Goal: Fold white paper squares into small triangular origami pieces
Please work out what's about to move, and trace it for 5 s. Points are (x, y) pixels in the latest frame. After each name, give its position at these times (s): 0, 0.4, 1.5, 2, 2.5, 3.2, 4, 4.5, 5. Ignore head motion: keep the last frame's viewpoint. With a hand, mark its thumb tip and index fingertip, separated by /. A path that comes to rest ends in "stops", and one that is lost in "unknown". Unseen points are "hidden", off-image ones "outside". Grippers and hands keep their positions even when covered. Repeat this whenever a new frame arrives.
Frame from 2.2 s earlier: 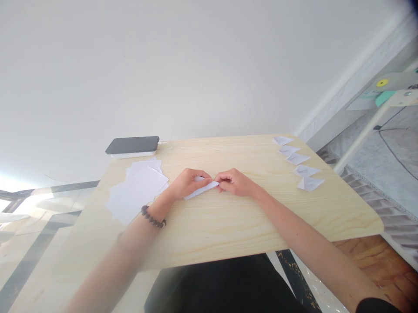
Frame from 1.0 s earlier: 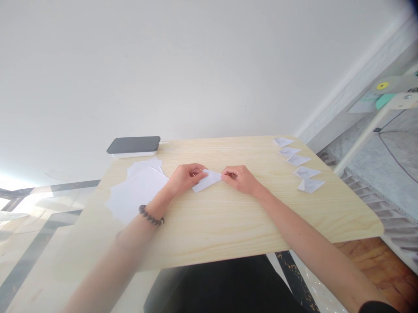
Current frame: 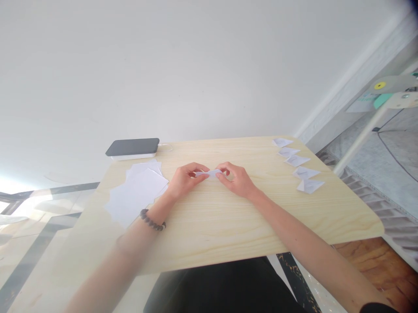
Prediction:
folded white origami paper: (210, 174) (214, 173) (218, 170) (218, 169) (216, 171) (216, 173) (214, 173) stops
right hand: (220, 175)/(218, 172) (221, 176)/(218, 174) (222, 171)/(218, 168) (222, 171)/(218, 169) (221, 173)/(217, 171) (220, 175)/(215, 173) (219, 176)/(214, 175) (216, 180)/(209, 174) (216, 179)/(208, 174)

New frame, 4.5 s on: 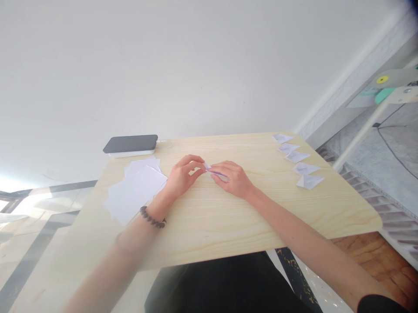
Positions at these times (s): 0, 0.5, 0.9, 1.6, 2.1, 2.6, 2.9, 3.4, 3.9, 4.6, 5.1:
folded white origami paper: (213, 171) (213, 172) (214, 172) (216, 170) (216, 172) (215, 172) (215, 171) (217, 171) (217, 172) (217, 173) (208, 160)
left hand: (204, 170)/(207, 170) (205, 172)/(207, 172) (206, 173)/(210, 172) (206, 172)/(208, 171) (207, 174)/(209, 172) (206, 173)/(207, 173) (206, 171)/(208, 166) (208, 173)/(204, 174) (208, 173)/(208, 174) (208, 175)/(209, 177) (199, 164)/(198, 168)
right hand: (215, 177)/(208, 171) (216, 175)/(208, 171) (216, 175)/(209, 172) (217, 172)/(213, 170) (216, 173)/(212, 172) (216, 174)/(212, 172) (216, 173)/(212, 172) (216, 172)/(214, 170) (217, 173)/(214, 171) (215, 174)/(212, 174) (220, 164)/(214, 164)

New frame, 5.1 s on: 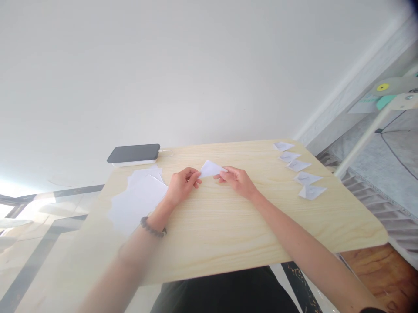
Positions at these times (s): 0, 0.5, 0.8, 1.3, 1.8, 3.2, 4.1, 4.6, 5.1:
left hand: (201, 174)/(200, 177) (203, 178)/(202, 180) (205, 176)/(204, 179) (205, 177)/(208, 186) (208, 180)/(207, 190) (211, 185)/(207, 169) stops
right hand: (222, 174)/(216, 173) (220, 173)/(215, 178) (221, 171)/(217, 177) (221, 171)/(217, 177) (217, 178)/(216, 185) (217, 184)/(213, 185) stops

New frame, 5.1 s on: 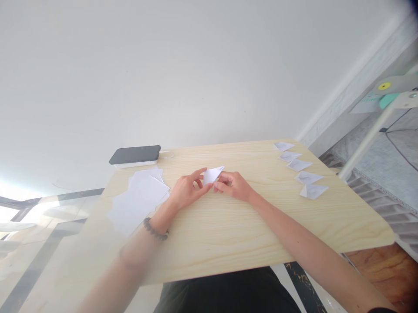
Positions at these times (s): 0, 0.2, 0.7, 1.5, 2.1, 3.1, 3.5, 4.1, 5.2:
folded white origami paper: (212, 176) (212, 176) (216, 179) (210, 190) (206, 186) (207, 186) (209, 181) stops
left hand: (211, 185)/(207, 170) (211, 185)/(207, 170) (209, 185)/(212, 172) (209, 177)/(211, 187) (204, 174)/(209, 179) (206, 176)/(209, 175) (209, 181)/(212, 182) (210, 186)/(211, 185) (210, 181)/(213, 184)
right hand: (216, 186)/(211, 183) (216, 184)/(211, 183) (218, 181)/(217, 185) (213, 186)/(216, 186) (218, 183)/(212, 182) (215, 181)/(217, 187) (217, 178)/(218, 185) (216, 179)/(217, 185) (218, 176)/(217, 181)

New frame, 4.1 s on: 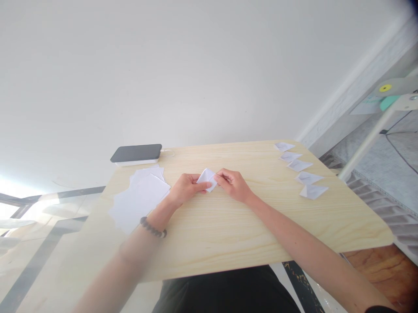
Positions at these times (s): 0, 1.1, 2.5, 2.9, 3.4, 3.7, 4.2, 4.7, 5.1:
folded white origami paper: (207, 179) (209, 177) (209, 179) (208, 179) (210, 176) (210, 176) (205, 187) stops
left hand: (211, 185)/(212, 184) (211, 179)/(213, 183) (208, 177)/(212, 183) (205, 175)/(212, 182) (206, 174)/(212, 182) (206, 175)/(212, 181) (205, 175)/(207, 180) (206, 177)/(207, 179) (209, 181)/(210, 183)

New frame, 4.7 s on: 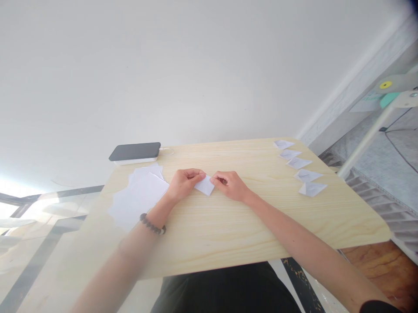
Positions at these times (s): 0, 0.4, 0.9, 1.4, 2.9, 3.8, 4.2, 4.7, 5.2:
folded white origami paper: (205, 185) (206, 187) (209, 175) (206, 175) (210, 177) (211, 181) (212, 182) (211, 179) (210, 176)
left hand: (205, 175)/(206, 177) (208, 179)/(209, 182) (207, 176)/(210, 178) (210, 182)/(209, 179) (209, 185)/(209, 176) (206, 181)/(207, 182) (206, 179)/(204, 183) (205, 177)/(208, 177) (206, 174)/(206, 172)
right hand: (214, 181)/(215, 187) (213, 183)/(214, 187) (218, 173)/(217, 178) (216, 174)/(216, 180) (217, 182)/(213, 177) (217, 179)/(217, 181) (218, 175)/(218, 180) (219, 173)/(216, 176) (219, 173)/(217, 175)

